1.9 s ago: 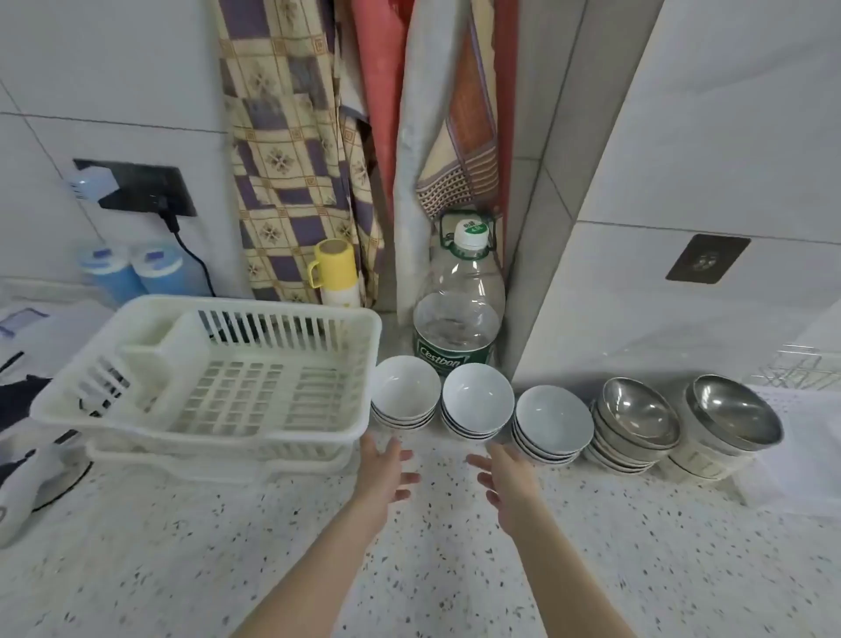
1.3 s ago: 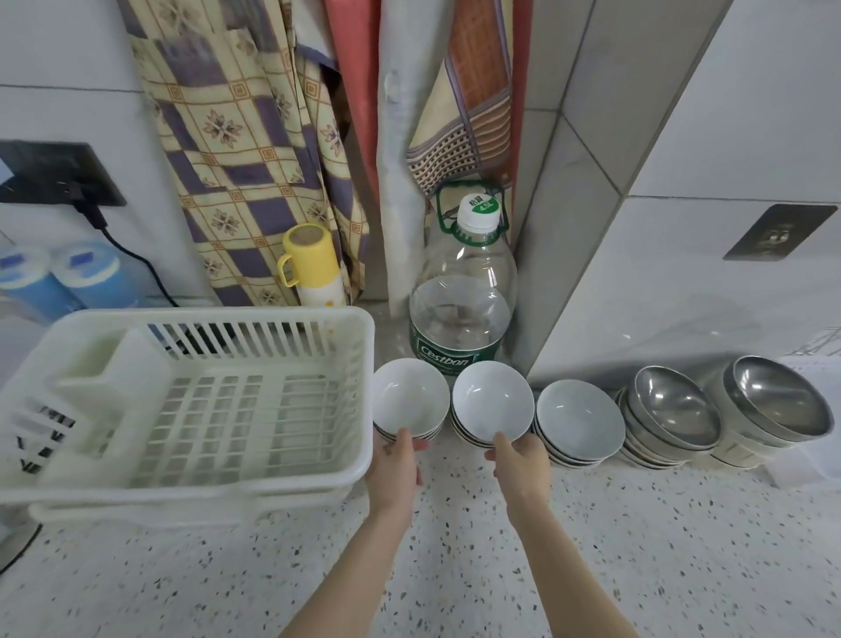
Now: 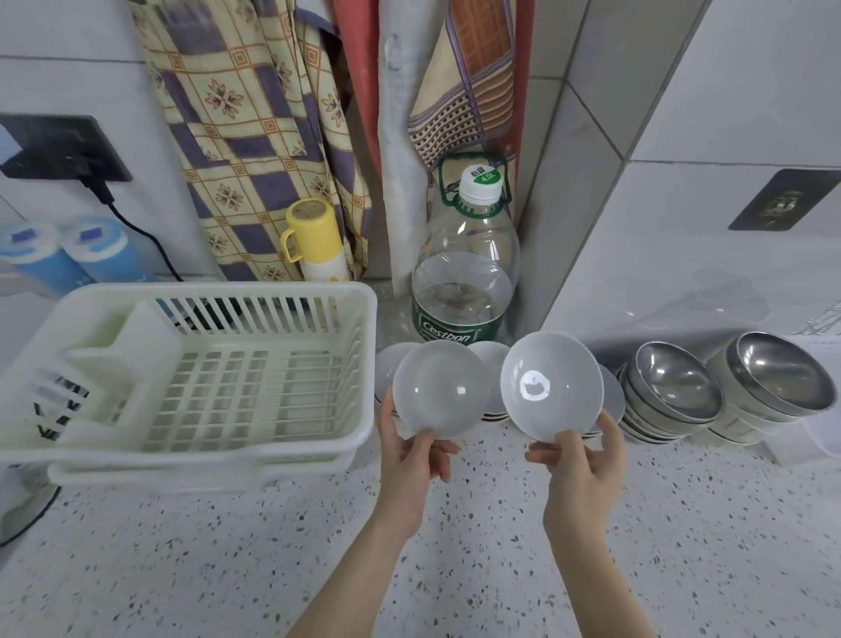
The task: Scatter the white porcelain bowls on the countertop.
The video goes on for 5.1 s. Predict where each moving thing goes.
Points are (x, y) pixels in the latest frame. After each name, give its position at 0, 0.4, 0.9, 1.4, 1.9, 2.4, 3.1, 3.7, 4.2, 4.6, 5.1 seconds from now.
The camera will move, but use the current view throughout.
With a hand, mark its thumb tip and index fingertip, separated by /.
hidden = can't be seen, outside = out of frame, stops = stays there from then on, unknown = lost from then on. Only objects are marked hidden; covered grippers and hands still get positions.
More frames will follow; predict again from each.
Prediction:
white porcelain bowl: (442, 388) (423, 502) (404, 469) (402, 465) (401, 465) (401, 464) (404, 467) stops
white porcelain bowl: (552, 385) (547, 483) (497, 469) stops
white porcelain bowl: (390, 371) (390, 371) (390, 371) (390, 371) (390, 371) (390, 371) (390, 371) (390, 371) (390, 371) (390, 371) (415, 366)
left hand: (431, 426)/(401, 378) (401, 548)/(384, 489) (385, 510)/(366, 452) (386, 502)/(367, 449) (388, 500)/(364, 449) (396, 496)/(361, 448) (408, 505)/(364, 459) (408, 503)/(364, 466) (394, 490)/(363, 464) (412, 409)/(371, 392) (397, 390)/(383, 376)
right hand: (561, 439)/(586, 403) (570, 529)/(589, 492) (524, 503)/(533, 469) (524, 505)/(534, 468) (521, 503)/(529, 470) (518, 508)/(515, 481) (503, 515)/(505, 486) (494, 512)/(504, 485) (516, 504)/(532, 484) (527, 421)/(520, 429) (507, 404)/(508, 413)

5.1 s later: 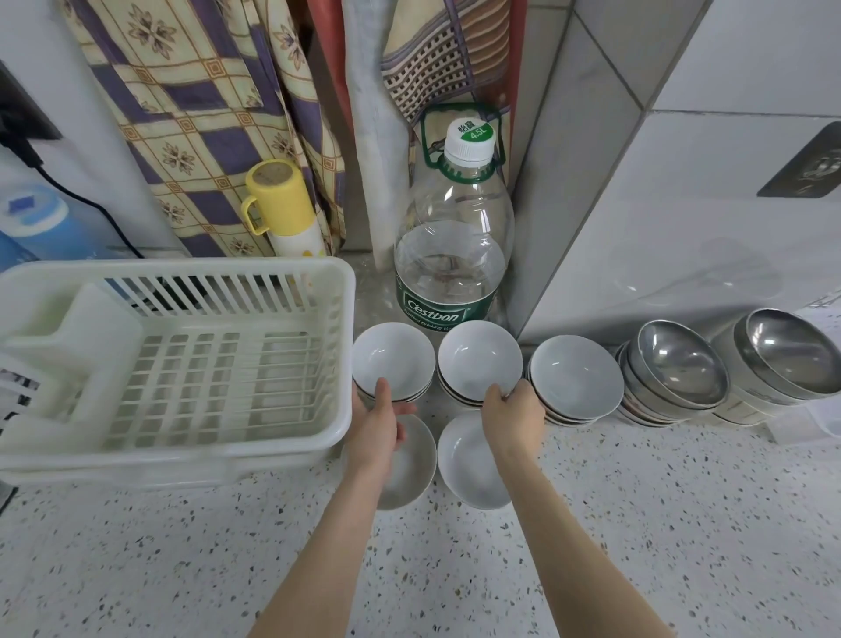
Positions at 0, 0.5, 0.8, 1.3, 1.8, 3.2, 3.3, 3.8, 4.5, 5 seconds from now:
white porcelain bowl: (393, 360) (394, 358) (420, 366) (431, 460) (351, 625) (161, 529) stops
white porcelain bowl: (480, 359) (485, 355) (531, 371) (568, 467) (516, 584) (267, 526) (270, 524) (277, 521) (279, 519) (271, 520)
left hand: (380, 377)/(364, 362) (380, 384)/(375, 366) (404, 392)/(376, 353) (409, 494)/(383, 438) outside/(288, 624) (127, 559)/(123, 504) (128, 557)/(124, 504) (138, 553)/(130, 506) (137, 559)/(124, 515) (127, 552)/(101, 512)
right hand: (498, 388)/(499, 397) (508, 389)/(502, 377) (549, 423)/(540, 406) (585, 523)/(573, 491) (555, 634)/(535, 586) (297, 565)/(306, 514) (299, 565)/(308, 513) (303, 557)/(318, 511) (302, 551)/(312, 513) (314, 542)/(301, 535)

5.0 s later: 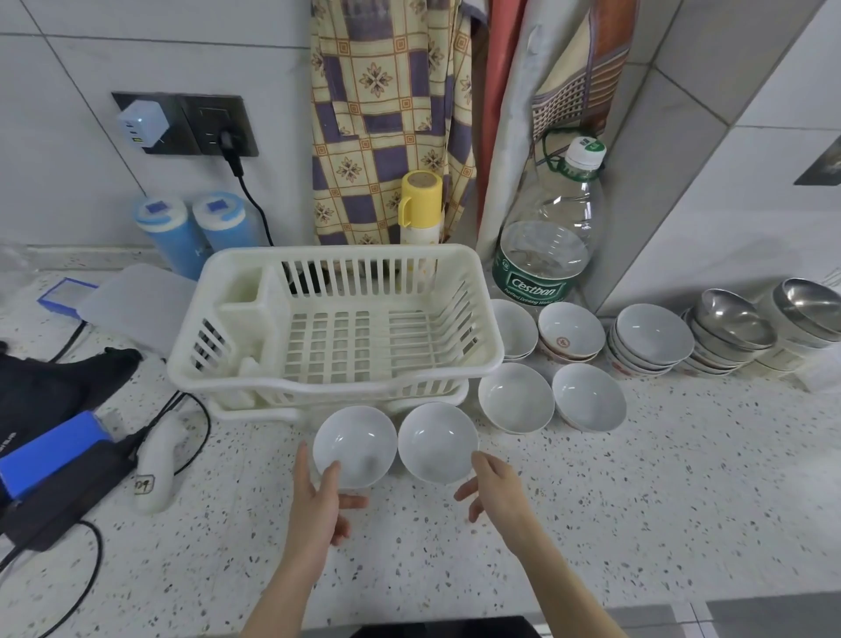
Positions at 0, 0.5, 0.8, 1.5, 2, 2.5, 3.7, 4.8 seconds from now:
white porcelain bowl: (510, 328) (510, 328) (510, 328) (508, 324) (514, 313) (564, 371) (521, 481) (534, 481)
white bowl with red emblem: (572, 329) (572, 329) (572, 329) (569, 328) (601, 309) (677, 392) (615, 482) (611, 476)
left hand: (334, 462)/(302, 436) (485, 406)/(492, 410) (527, 366)/(496, 359) (500, 356)/(505, 343) (512, 348)/(512, 335) (567, 405)/(537, 370) (511, 515)/(488, 475) (542, 526)/(501, 478)
right hand: (475, 454)/(460, 452) (625, 399)/(606, 415) (622, 356)/(618, 368) (592, 347)/(589, 356) (634, 331)/(624, 315) (708, 429)/(692, 410) (654, 516)/(642, 489) (647, 507)/(637, 481)

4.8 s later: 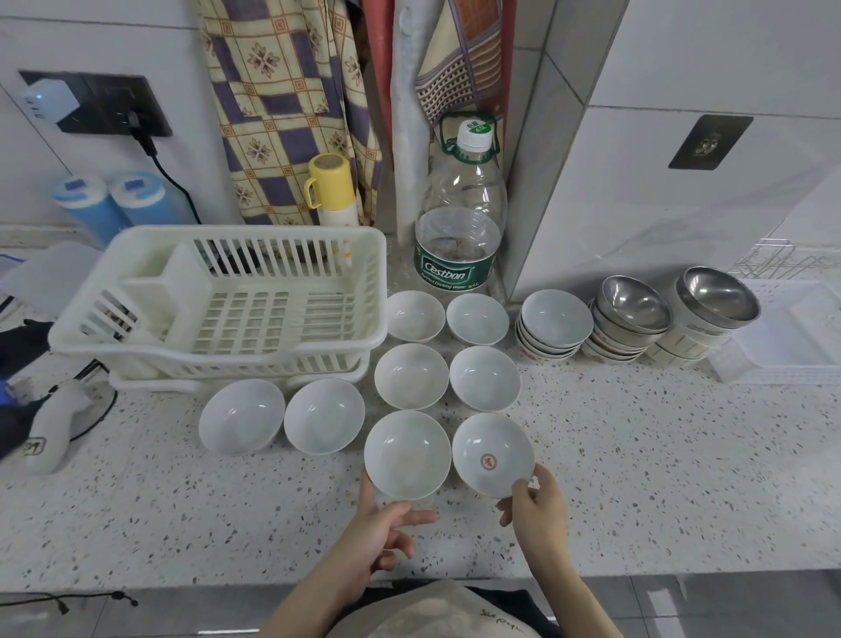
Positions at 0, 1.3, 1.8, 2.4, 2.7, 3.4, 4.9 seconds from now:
white porcelain bowl: (556, 318) (556, 318) (556, 318) (552, 320) (553, 320) (513, 316) (468, 375)
white porcelain bowl: hidden hidden hidden hidden hidden (560, 321) (577, 401)
left hand: (410, 497)/(381, 452) (387, 493)/(355, 451) (432, 416)/(434, 402) (534, 328)/(517, 304) (527, 328)/(524, 305) (492, 343)/(492, 316) (457, 406)/(454, 381)
right hand: (521, 484)/(520, 460) (518, 472)/(525, 463) (585, 429)/(580, 427) (626, 378)/(614, 376) (628, 385)/(616, 386) (590, 347)/(582, 347) (611, 423)/(601, 400)

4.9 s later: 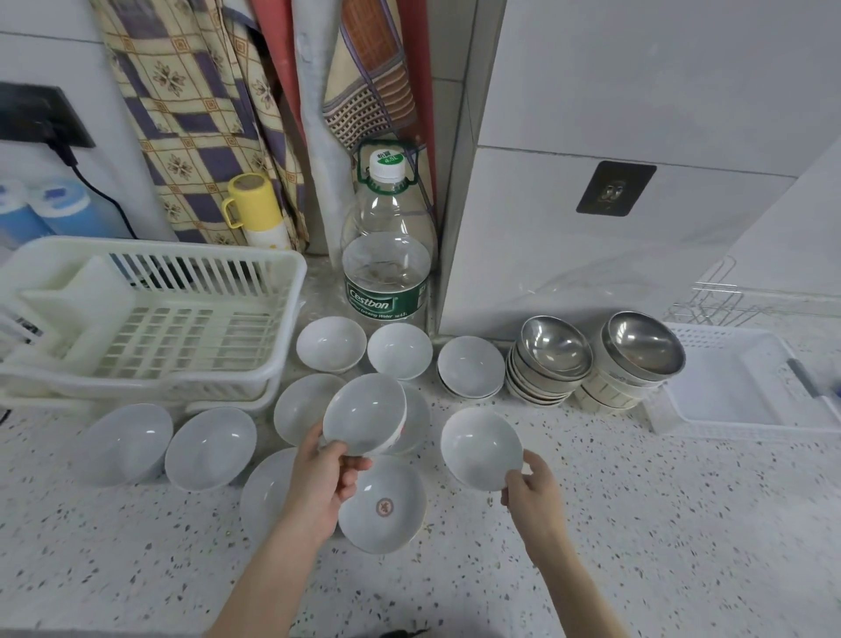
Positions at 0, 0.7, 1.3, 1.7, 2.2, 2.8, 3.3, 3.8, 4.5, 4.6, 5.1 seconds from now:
white porcelain bowl: (364, 414) (373, 435) (414, 471) (479, 524) (480, 529) (474, 527) stops
white porcelain bowl: (470, 364) (470, 364) (470, 364) (470, 364) (470, 364) (470, 364) (470, 364) (470, 364) (472, 361) (471, 355) (448, 361)
stainless steel bowl: (555, 347) (555, 347) (555, 347) (555, 347) (555, 347) (555, 347) (555, 347) (555, 347) (553, 348) (553, 348) (575, 323)
left hand: (344, 448)/(350, 420) (349, 471)/(354, 438) (380, 497)/(383, 448) (440, 529)/(448, 481) (482, 579)/(477, 487) (470, 579)/(462, 486) (439, 410)/(424, 393) (452, 378)/(438, 360) (447, 366)/(450, 345) (444, 365)/(446, 342) (417, 382)/(416, 355)
right hand: (513, 476)/(510, 448) (501, 467)/(501, 439) (493, 463)/(501, 453) (509, 531)/(501, 522) (511, 545)/(499, 521) (499, 537)/(493, 519) (547, 454)/(540, 451) (584, 379)/(585, 384) (572, 375)/(585, 363) (575, 374)/(583, 360) (599, 359)/(587, 339)

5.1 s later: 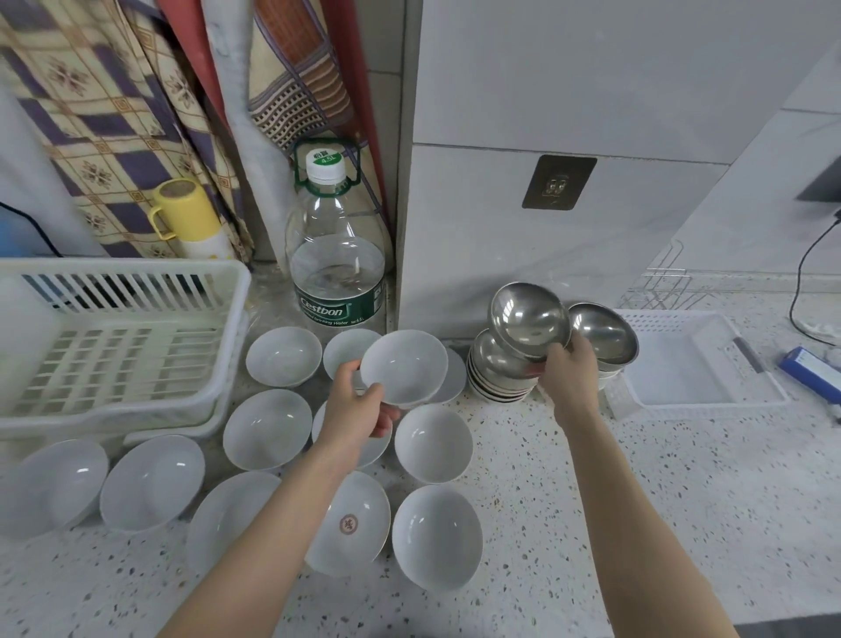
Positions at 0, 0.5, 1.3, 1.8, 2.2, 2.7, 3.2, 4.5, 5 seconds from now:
white porcelain bowl: (403, 368) (399, 412) (446, 441) (539, 515) (540, 540) (531, 533) stops
stainless steel bowl: (530, 320) (535, 453) (510, 442) stops
stainless steel bowl: (503, 355) (503, 355) (503, 355) (503, 355) (503, 355) (503, 355) (503, 355) (427, 374) (410, 393)
left hand: (373, 392)/(371, 364) (379, 445)/(374, 412) (434, 481)/(420, 446) (505, 543)/(501, 495) (564, 577)/(501, 504) (559, 583)/(479, 493) (552, 555)/(476, 471) (411, 401)/(400, 367) (396, 418)/(385, 385)
right hand: (555, 354)/(542, 335) (562, 489)/(568, 448) (532, 455)/(542, 429) (572, 514)/(556, 510) (572, 556)/(553, 536) (563, 545)/(546, 530) (564, 501)/(553, 505) (531, 372)/(529, 387) (534, 383)/(532, 385)

